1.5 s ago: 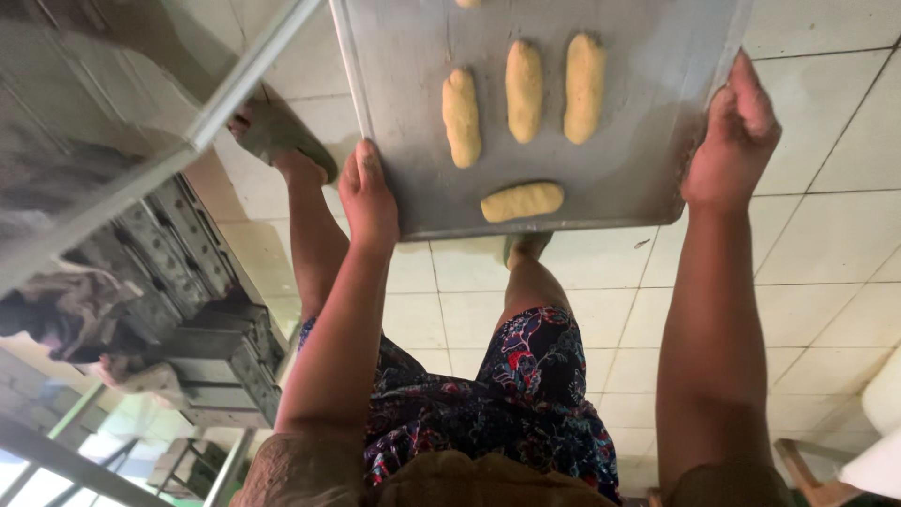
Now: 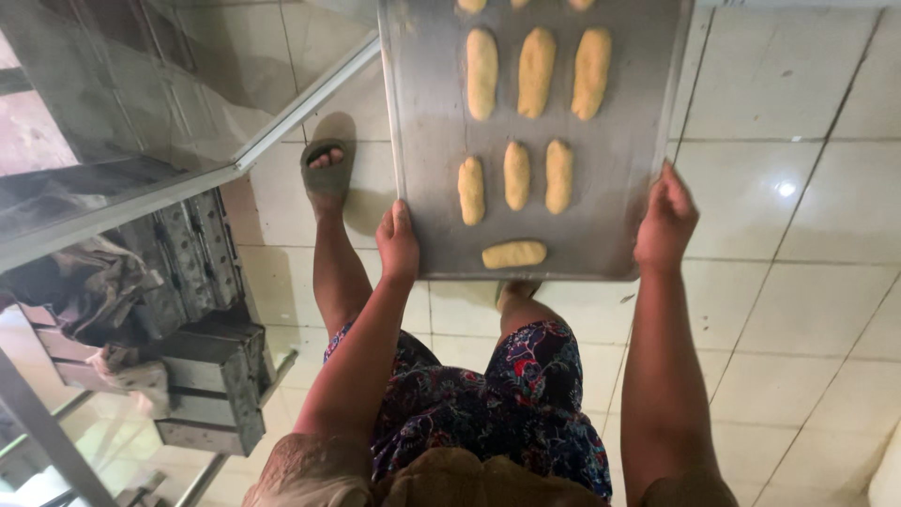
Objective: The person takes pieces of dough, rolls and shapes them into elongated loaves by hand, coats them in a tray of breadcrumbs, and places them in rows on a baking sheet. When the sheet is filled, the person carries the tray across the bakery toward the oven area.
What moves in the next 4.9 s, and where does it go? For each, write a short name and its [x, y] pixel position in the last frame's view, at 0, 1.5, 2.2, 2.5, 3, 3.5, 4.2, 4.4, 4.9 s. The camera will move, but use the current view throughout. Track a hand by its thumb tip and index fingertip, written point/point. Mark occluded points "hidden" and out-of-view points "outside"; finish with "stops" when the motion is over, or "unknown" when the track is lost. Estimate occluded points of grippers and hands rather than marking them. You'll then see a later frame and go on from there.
metal baking sheet with dough loaves: [532, 99] [400, 398] outside outside outside outside outside outside outside
left hand: [398, 207]/[410, 222] [325, 486]/[348, 462] outside outside outside outside outside outside outside
right hand: [658, 181]/[664, 162] [611, 477]/[597, 431] outside outside outside/[52, 358] outside/[19, 382] outside outside [241, 478]/[250, 471]

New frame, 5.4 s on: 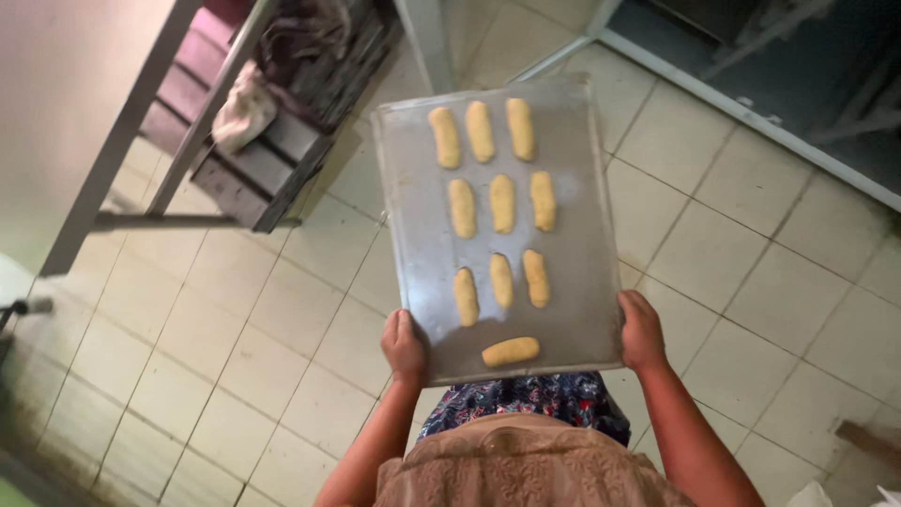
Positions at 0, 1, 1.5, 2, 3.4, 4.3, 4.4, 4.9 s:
metal baking sheet with dough loaves: [500, 225] [704, 146] [663, 131] [634, 121] [639, 98] [668, 49] [670, 44] [655, 68]
left hand: [402, 312]/[411, 311] [564, 137]/[562, 141] [548, 132]/[546, 137] [529, 128]/[528, 131] [534, 115]/[535, 122] [570, 52]/[571, 61] [571, 51]/[572, 60] [535, 98]/[544, 106]
right hand: [624, 302]/[619, 290] [732, 275]/[715, 273] [705, 228]/[704, 224] [680, 200]/[681, 196] [684, 181]/[686, 178] [712, 118]/[714, 113] [714, 116]/[715, 113] [670, 167]/[666, 165]

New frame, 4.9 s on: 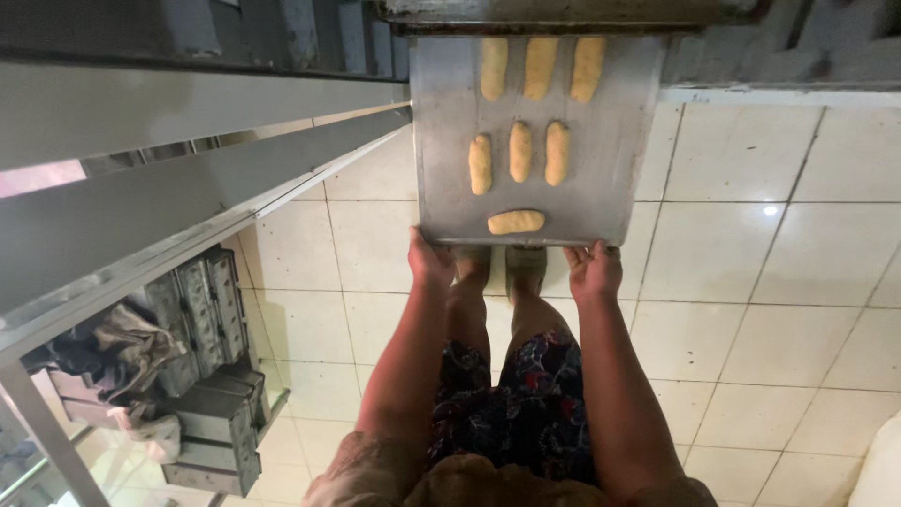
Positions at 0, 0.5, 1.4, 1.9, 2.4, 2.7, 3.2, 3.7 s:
metal baking sheet with dough loaves: [534, 99] [531, 83] [537, 76] [539, 53] [543, 50] [531, 65] [530, 50] hidden
left hand: [410, 221]/[426, 216] [410, 202]/[422, 205] [440, 137]/[445, 120] [444, 60]/[452, 66] [442, 45]/[451, 38] [438, 75]/[449, 59] [433, 89]/[438, 78] [128, 406]/[94, 404]
right hand: [609, 235]/[604, 221] [609, 209]/[606, 197] [623, 146]/[627, 134] [638, 80]/[636, 74] [641, 52]/[644, 44] [628, 85]/[628, 76] [638, 67]/[626, 66] [658, 370]/[661, 375]

